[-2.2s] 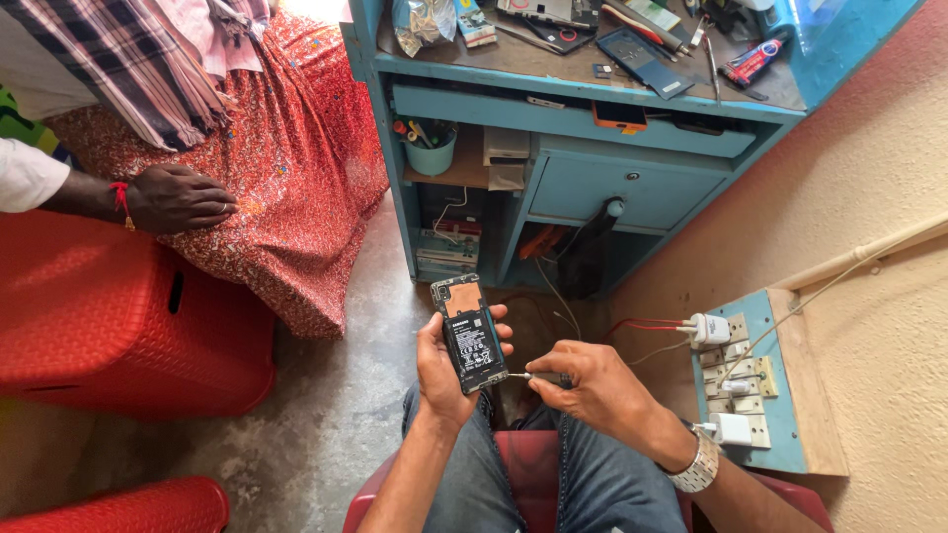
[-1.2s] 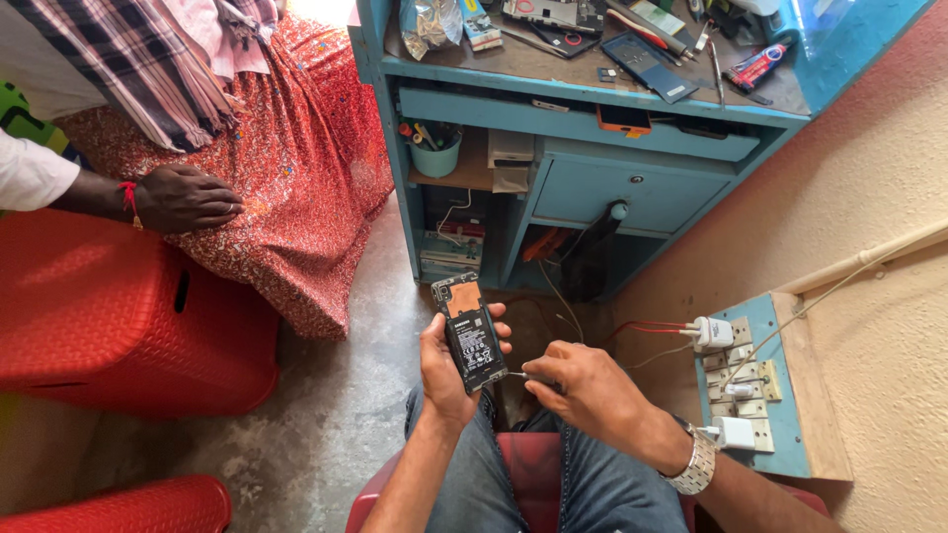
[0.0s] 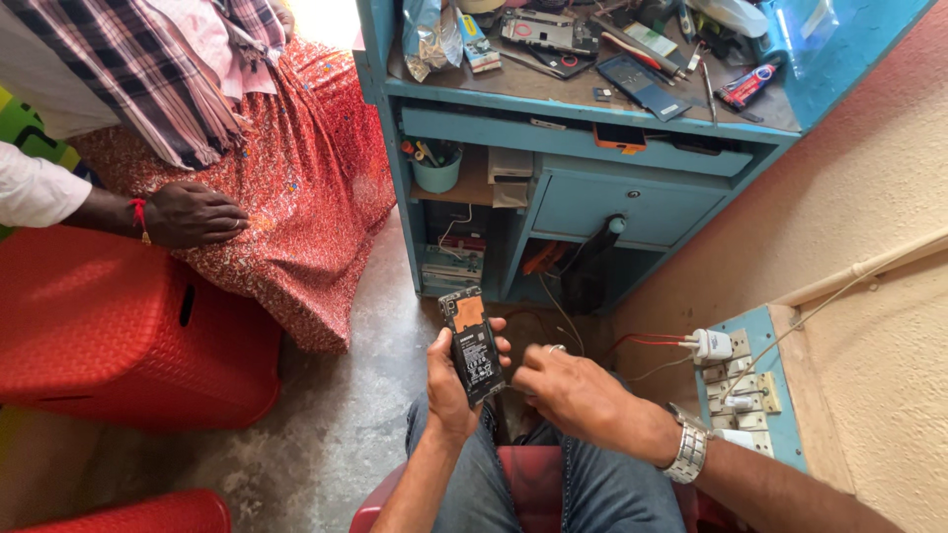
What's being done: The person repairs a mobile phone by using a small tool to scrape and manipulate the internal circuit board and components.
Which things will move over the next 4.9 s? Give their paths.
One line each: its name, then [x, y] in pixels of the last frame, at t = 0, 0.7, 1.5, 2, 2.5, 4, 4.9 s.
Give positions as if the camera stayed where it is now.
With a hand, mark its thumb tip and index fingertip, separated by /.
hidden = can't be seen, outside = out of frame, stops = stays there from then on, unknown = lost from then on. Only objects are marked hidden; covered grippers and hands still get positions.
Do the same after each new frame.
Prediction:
opened smartphone with exposed battery: [472, 345] [471, 343] [470, 345] [466, 344] [471, 347] [486, 355] [492, 356]
small precision screwdriver: [530, 388] [527, 387] [541, 384] [537, 369] [526, 401] [678, 121] [570, 279]
right hand: [528, 404]/[523, 388] [528, 399]/[518, 380] [540, 396]/[528, 378] [531, 384]/[524, 360] [521, 409]/[515, 390] [656, 117]/[671, 122] [584, 294]/[579, 277]

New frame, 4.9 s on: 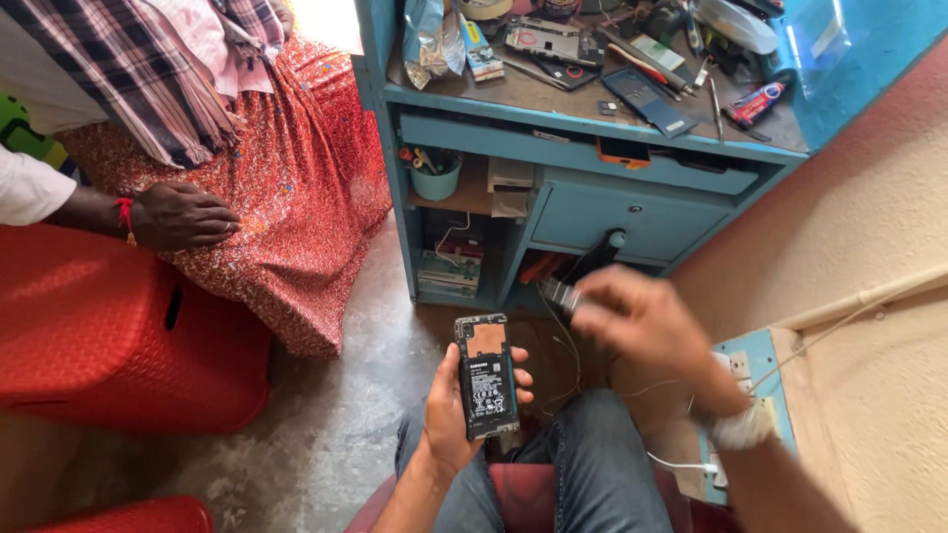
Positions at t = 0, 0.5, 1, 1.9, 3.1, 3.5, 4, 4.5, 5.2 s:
small precision screwdriver: [569, 299] [552, 368] [551, 370] [542, 366] [546, 361] [652, 162] [602, 226] [550, 293] [529, 369]
left hand: [448, 344]/[505, 336] [456, 348]/[516, 357] [457, 349]/[516, 357] [464, 353]/[518, 363] [458, 348]/[519, 360] [461, 350]/[522, 363] [466, 352]/[525, 366] [455, 349]/[512, 352] [458, 351]/[515, 372]
right hand: [582, 316]/[578, 297] [544, 371]/[544, 351] [541, 373]/[542, 353] [534, 374]/[531, 355] [535, 369]/[534, 351] [655, 173]/[652, 165] [657, 90]/[661, 85] [564, 304]/[560, 292] [517, 372]/[518, 355]

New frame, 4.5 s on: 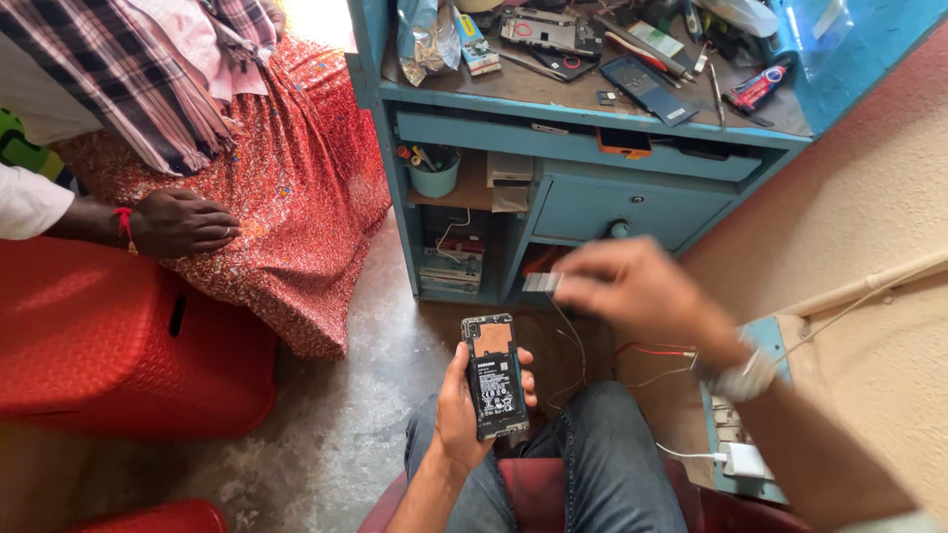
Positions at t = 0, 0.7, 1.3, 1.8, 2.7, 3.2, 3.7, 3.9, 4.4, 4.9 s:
small precision screwdriver: [551, 283] [532, 360] [530, 361] [532, 361] [533, 360] [532, 360] [522, 357] [519, 354] [529, 358] [529, 353]
left hand: [458, 342]/[515, 344] [460, 344]/[518, 363] [466, 345]/[516, 364] [462, 342]/[519, 360] [465, 343]/[518, 359] [471, 348]/[520, 363] [472, 345]/[518, 361] [471, 344]/[518, 358] stops
right hand: [566, 293]/[561, 281] [521, 363]/[521, 347] [516, 371]/[516, 349] [515, 367]/[515, 349] [516, 369]/[517, 348] [514, 364]/[528, 364] [514, 362]/[518, 356] [516, 360]/[512, 345] [520, 374]/[514, 344] [516, 364]/[517, 343]

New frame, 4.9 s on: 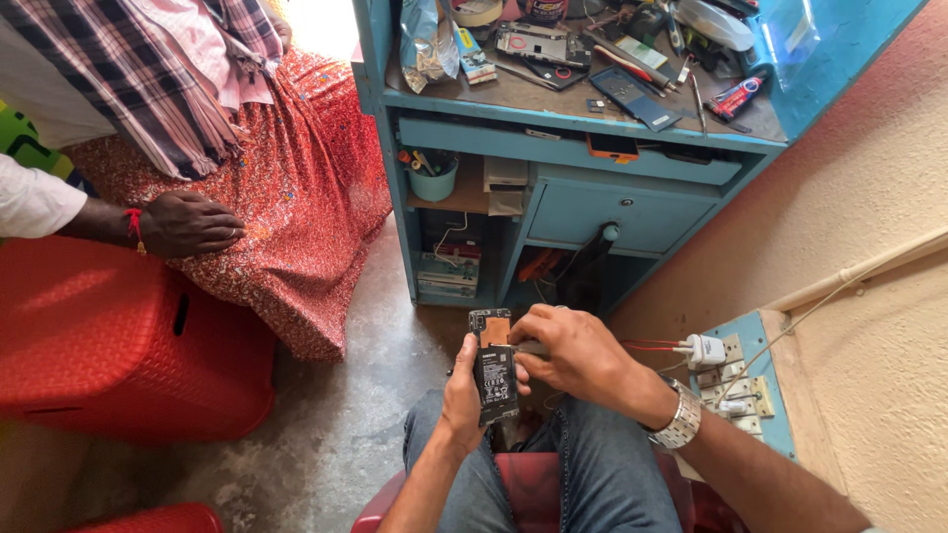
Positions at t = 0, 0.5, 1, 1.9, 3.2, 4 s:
small precision screwdriver: [529, 348] [649, 136] [607, 207] [518, 352] [509, 353] [518, 350]
right hand: [516, 358]/[517, 339] [656, 133]/[643, 130] [642, 75]/[652, 70] [505, 359]/[505, 344] [505, 356]/[514, 354] [509, 362]/[503, 340]

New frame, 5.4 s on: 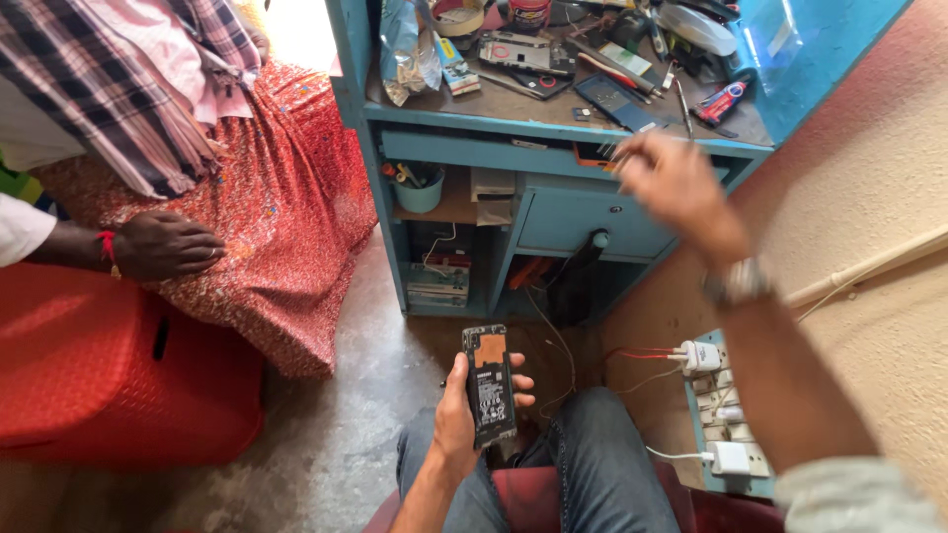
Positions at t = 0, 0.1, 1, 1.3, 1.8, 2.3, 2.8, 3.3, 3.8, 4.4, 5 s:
small precision screwdriver: [619, 157] [654, 107] [524, 296] [530, 342] [521, 353] [515, 354] [508, 352] [519, 352] [511, 350] [519, 347] [655, 120]
left hand: [456, 352]/[517, 351] [460, 357]/[510, 346] [455, 351]/[492, 321] [459, 353]/[494, 325] [463, 355]/[498, 328] [472, 355]/[492, 326] [478, 360]/[489, 330] [474, 358]/[488, 329] [470, 355]/[485, 326] [471, 355]/[489, 328] [469, 354]/[495, 329]
right hand: [632, 165]/[623, 156] [655, 111]/[645, 104] [541, 312]/[531, 297] [523, 349]/[522, 330] [508, 357]/[503, 338] [507, 359]/[504, 343] [505, 362]/[506, 353] [510, 371]/[505, 343] [503, 363]/[490, 337] [507, 361]/[503, 341] [650, 121]/[642, 112]

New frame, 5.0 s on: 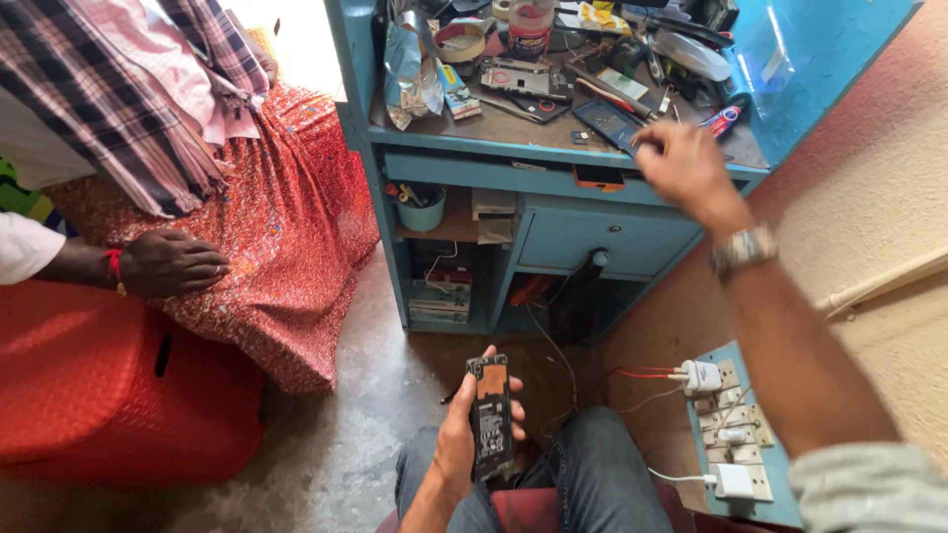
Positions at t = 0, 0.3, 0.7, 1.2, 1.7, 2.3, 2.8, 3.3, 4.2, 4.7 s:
small precision screwdriver: [646, 144] [631, 124] [611, 97] [529, 369] [526, 371] [514, 370] [513, 369] [515, 368] [534, 355] [649, 120]
right hand: [641, 145]/[634, 136] [621, 116]/[624, 113] [601, 113]/[601, 93] [512, 375]/[508, 358] [510, 377]/[505, 361] [515, 366]/[517, 366] [509, 372]/[512, 364] [512, 383]/[505, 359] [529, 363]/[527, 343] [637, 126]/[641, 123]

